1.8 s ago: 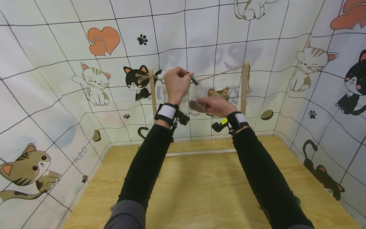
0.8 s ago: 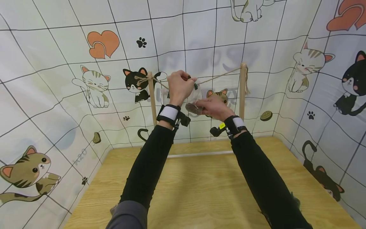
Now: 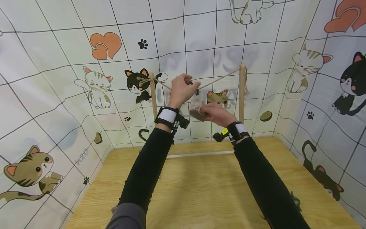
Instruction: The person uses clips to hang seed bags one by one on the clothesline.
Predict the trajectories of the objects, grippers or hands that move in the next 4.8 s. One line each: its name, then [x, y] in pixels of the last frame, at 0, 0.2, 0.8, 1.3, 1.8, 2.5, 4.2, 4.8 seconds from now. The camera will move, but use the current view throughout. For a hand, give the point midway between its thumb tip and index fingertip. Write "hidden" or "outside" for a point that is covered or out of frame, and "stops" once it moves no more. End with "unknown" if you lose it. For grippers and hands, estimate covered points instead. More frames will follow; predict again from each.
left hand: [198, 80] [198, 79] [196, 77] [186, 97] [179, 125] [171, 146] [161, 142] [162, 143]
right hand: [200, 111] [202, 109] [207, 109] [212, 120] [219, 135] [224, 147] [285, 188] unknown

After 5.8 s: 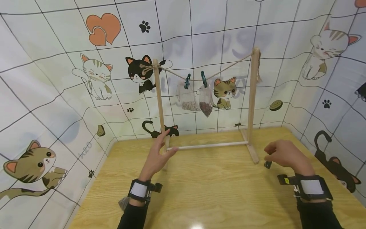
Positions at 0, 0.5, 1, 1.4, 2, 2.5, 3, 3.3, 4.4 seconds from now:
green clip: [268, 163] [249, 151] [233, 143] [219, 139] [210, 142] [209, 142] [207, 142] [209, 143] [223, 137]
left hand: [176, 138] [186, 138] [196, 136] [208, 138] [213, 143] [211, 144] [209, 144] [211, 146] [185, 143]
right hand: [268, 155] [249, 144] [236, 137] [228, 133] [222, 136] [219, 138] [216, 141] [217, 141] [231, 136]

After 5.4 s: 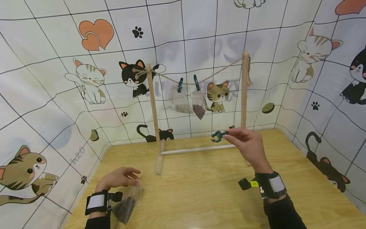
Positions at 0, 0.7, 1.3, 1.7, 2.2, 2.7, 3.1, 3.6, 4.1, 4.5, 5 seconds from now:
green clip: [219, 135] [219, 135] [220, 135] [220, 135] [221, 134] [228, 131] [235, 127] [239, 107] [235, 84] [231, 71] [227, 64]
clear bag of black seeds: [128, 204] [129, 203] [130, 202] [140, 194] [151, 174] [164, 164] [186, 160] [204, 135] [215, 112] [220, 102] [224, 95]
left hand: [142, 178] [135, 194] [138, 192] [146, 183] [153, 167] [164, 155] [184, 144] [204, 122] [216, 99] [220, 91] [222, 82]
right hand: [229, 136] [229, 135] [230, 135] [230, 135] [231, 134] [238, 130] [246, 126] [251, 105] [245, 81] [241, 66] [234, 57]

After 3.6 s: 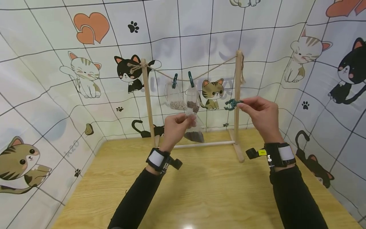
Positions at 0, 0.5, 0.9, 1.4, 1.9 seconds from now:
green clip: [232, 104] [228, 82] [225, 69] [221, 62] hidden
clear bag of black seeds: [194, 129] [207, 109] [213, 99] [217, 92] hidden
left hand: [197, 118] [209, 96] [214, 88] [215, 80] unknown
right hand: [242, 103] [237, 79] [234, 65] [228, 56] unknown

